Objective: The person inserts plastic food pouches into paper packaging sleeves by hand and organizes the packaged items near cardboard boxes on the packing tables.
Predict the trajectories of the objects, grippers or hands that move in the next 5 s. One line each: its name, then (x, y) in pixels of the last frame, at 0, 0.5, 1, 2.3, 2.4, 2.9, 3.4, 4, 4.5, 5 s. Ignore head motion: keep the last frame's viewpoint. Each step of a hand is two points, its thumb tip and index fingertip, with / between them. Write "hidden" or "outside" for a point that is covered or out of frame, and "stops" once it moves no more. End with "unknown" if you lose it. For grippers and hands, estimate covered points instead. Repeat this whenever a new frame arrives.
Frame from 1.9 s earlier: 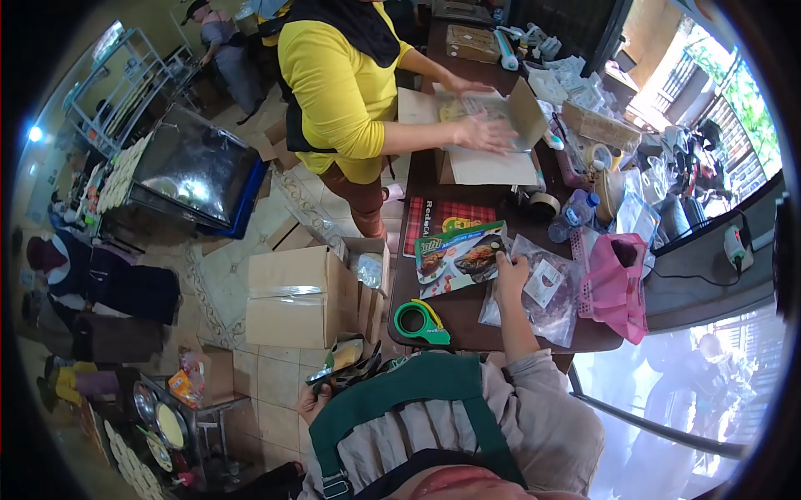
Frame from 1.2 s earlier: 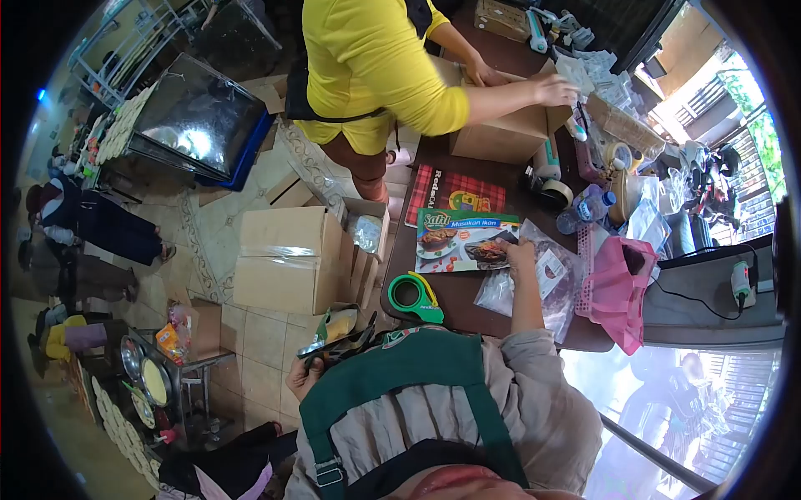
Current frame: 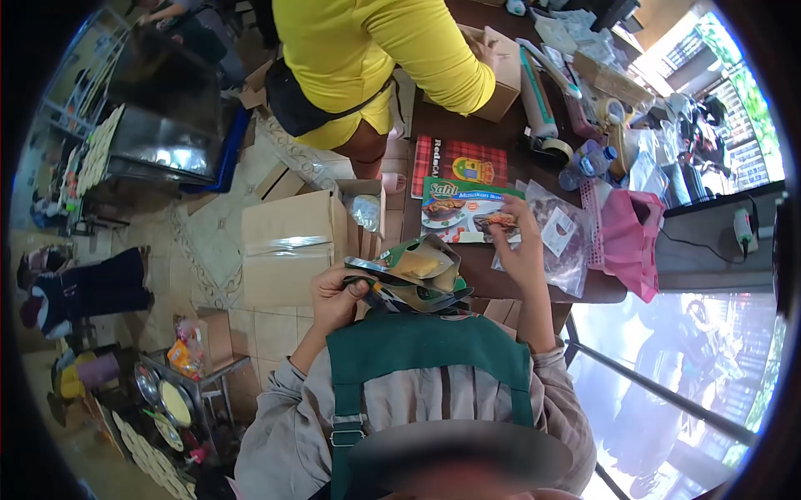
green printed food pouch: (468, 210) (468, 210) (468, 210) (462, 245) (460, 247) (463, 243) (444, 218) stops
bunch of green printed food pouches: (413, 274) (422, 286) (428, 282) (407, 287) (413, 282) (456, 281) (471, 286) (439, 279) (424, 281) (423, 287)
left hand: (364, 286)/(370, 280) (396, 293)/(400, 283) (416, 299)/(420, 289) (376, 301)/(372, 289) (383, 296)/(379, 284) (425, 284)/(425, 274) (430, 283)/(432, 271) (419, 274)/(418, 271) (404, 277)/(406, 274) (401, 294)/(402, 286)
right hand: (494, 231)/(504, 208) (453, 299)/(450, 287) (458, 306)/(457, 300) (477, 283)/(478, 279) (474, 285)/(475, 281) (501, 282)/(500, 285) (525, 310)/(533, 289) (466, 323)/(481, 284) (449, 312)/(451, 278) (447, 308)/(446, 295)

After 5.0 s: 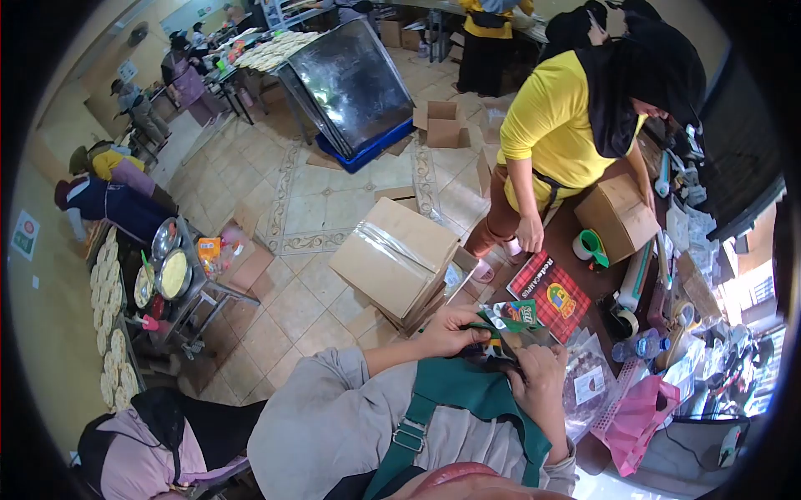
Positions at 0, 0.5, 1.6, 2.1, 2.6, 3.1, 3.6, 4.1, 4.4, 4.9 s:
bunch of green printed food pouches: (503, 345) (511, 345) (598, 309) (575, 298) (556, 321) (558, 323) (552, 335) hidden hidden hidden
left hand: (489, 338)/(490, 334) (486, 347)/(494, 340) (305, 484)/(199, 389) (318, 454)/(307, 364) (384, 469)/(308, 317) (429, 412)/(551, 351) unknown
right hand: (508, 371)/(518, 358) (521, 380)/(522, 375) (614, 308)/(620, 311) (593, 305)/(595, 307) (567, 345)/(567, 350) (557, 355)/(559, 361) unknown

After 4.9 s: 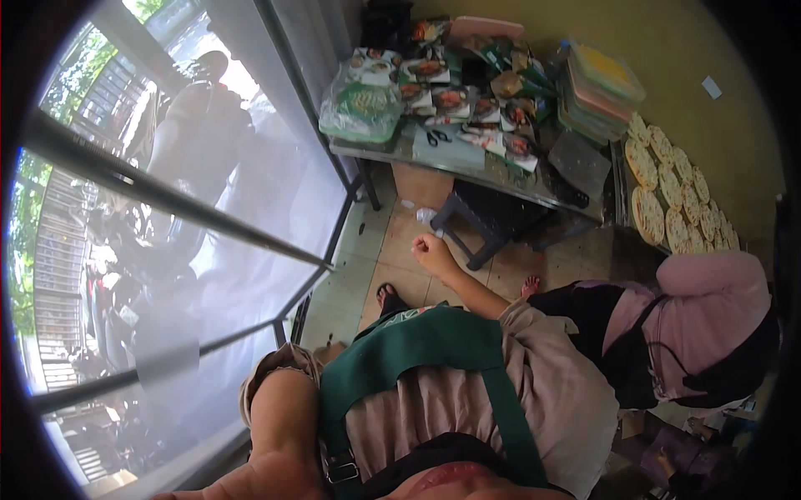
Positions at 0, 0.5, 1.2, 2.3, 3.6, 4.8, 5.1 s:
green printed pouch with yellow food: hidden hidden (519, 47) (528, 53) (543, 29) (504, 30) (522, 93)
green printed pouch with yellow food: hidden hidden hidden hidden (551, 18) (434, 25) (439, 55)
right hand: (412, 250)/(413, 245) (440, 194)/(443, 189) (505, 56)/(508, 43) (520, 53)/(521, 55) (566, 22)/(567, 19) (463, 43)/(465, 27) (439, 95)/(455, 77)

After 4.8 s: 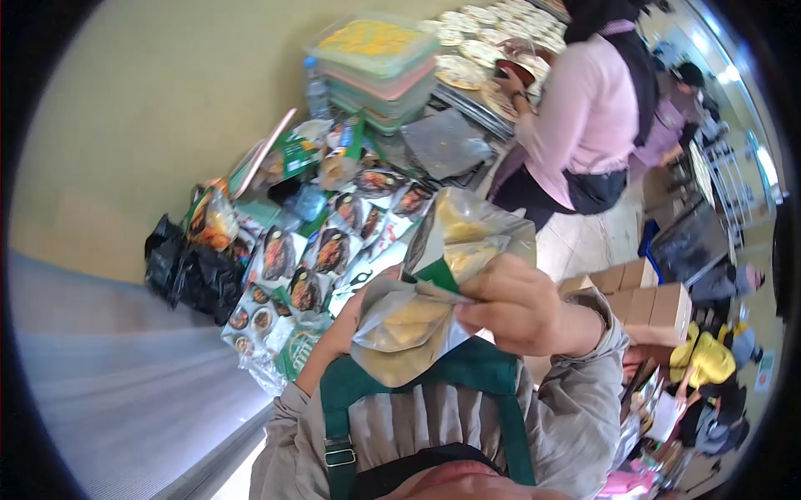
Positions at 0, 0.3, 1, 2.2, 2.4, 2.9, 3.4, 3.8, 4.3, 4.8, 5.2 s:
green printed pouch with yellow food: (473, 234) (600, 314) (683, 395) (692, 366) (695, 382) (696, 399) (703, 386) (699, 386) (694, 401) (701, 406) (704, 403)
green printed pouch with yellow food: (403, 331) (536, 381) (669, 383) (694, 332) (699, 351) (697, 370) (699, 360) (692, 356) (688, 371) (697, 384) (696, 387)
left hand: (392, 333)/(389, 269) (451, 293)/(495, 273) (650, 386)/(640, 390) (691, 357)/(680, 368) (699, 372)/(688, 381) (700, 384)/(683, 399) (701, 374)/(689, 388) (689, 373)/(686, 382) (685, 386)/(684, 394) (697, 391)/(693, 400) (699, 387)/(695, 394)
right hand: (482, 319)/(470, 308) (574, 393)/(578, 380) (656, 415)/(670, 397) (689, 385)/(690, 380) (694, 399)/(694, 396) (691, 416)/(692, 415) (702, 400)/(704, 400) (704, 395)/(704, 398) (697, 416)/(700, 414) (700, 410)/(702, 410) (697, 417)/(699, 419)

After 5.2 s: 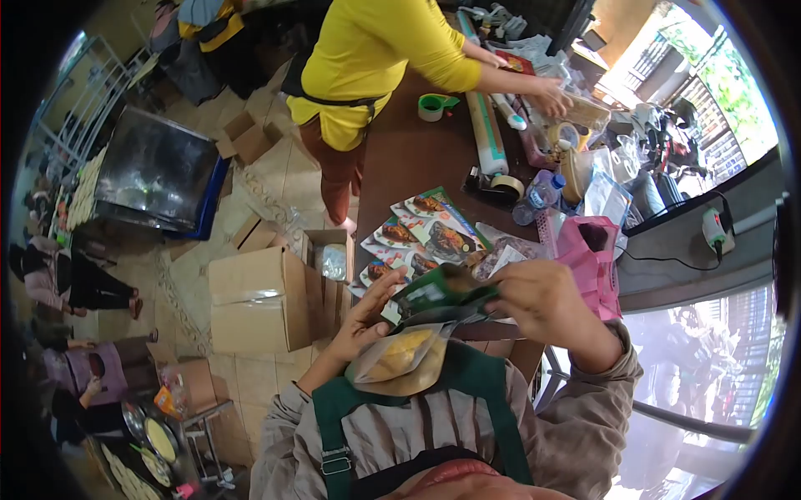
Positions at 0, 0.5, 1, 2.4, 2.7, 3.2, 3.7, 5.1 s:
green printed pouch with yellow food: (441, 296) (478, 227) (456, 216) (433, 203) (428, 217) (443, 182) (443, 182) hidden
green printed pouch with yellow food: (400, 357) (404, 350) (371, 353) (370, 344) (370, 347) (374, 345) (383, 348) (408, 311)
left hand: (390, 333)/(399, 276) (376, 347)/(411, 316) (362, 326)/(401, 314) (326, 348)/(361, 329) (330, 342)/(364, 330) (361, 322)/(394, 311) (350, 322)/(395, 301) (405, 300)/(403, 291)
right hand: (499, 308)/(507, 299) (519, 230)/(533, 223) (495, 222)/(487, 209) (460, 204)/(451, 194) (451, 235)/(448, 226) (448, 225)/(452, 199) (424, 331)/(415, 323) (438, 302)/(425, 280)

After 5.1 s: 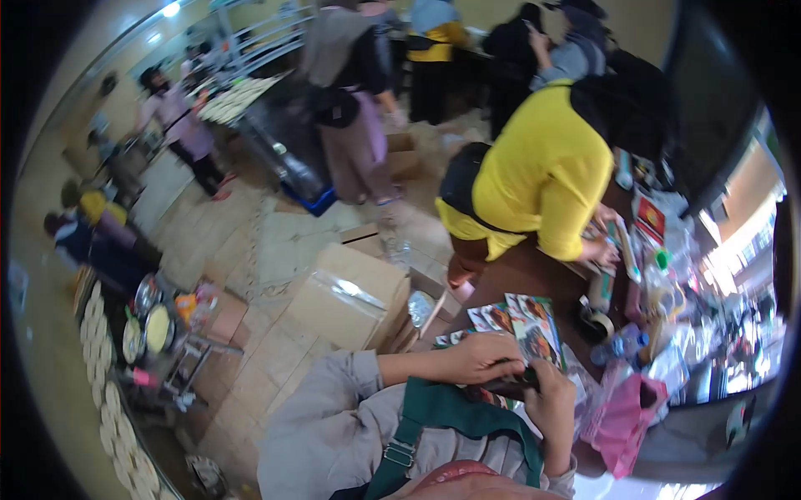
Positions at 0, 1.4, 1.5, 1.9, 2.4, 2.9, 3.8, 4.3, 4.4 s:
green printed pouch with yellow food: (511, 381) (500, 378) (500, 376) (491, 368) (482, 359) (492, 363) (510, 370) (519, 369) (521, 369)
left hand: (519, 371)/(519, 364) outside outside (378, 479)/(432, 471) (377, 471)/(412, 481) (407, 481)/(410, 453) (405, 495)/(452, 487) (490, 435)/(488, 438) (492, 440)/(487, 442)
right hand: (531, 386)/(534, 365) (541, 405)/(543, 390) (541, 405)/(543, 391) (543, 406)/(546, 391) (546, 400)/(551, 381) stops

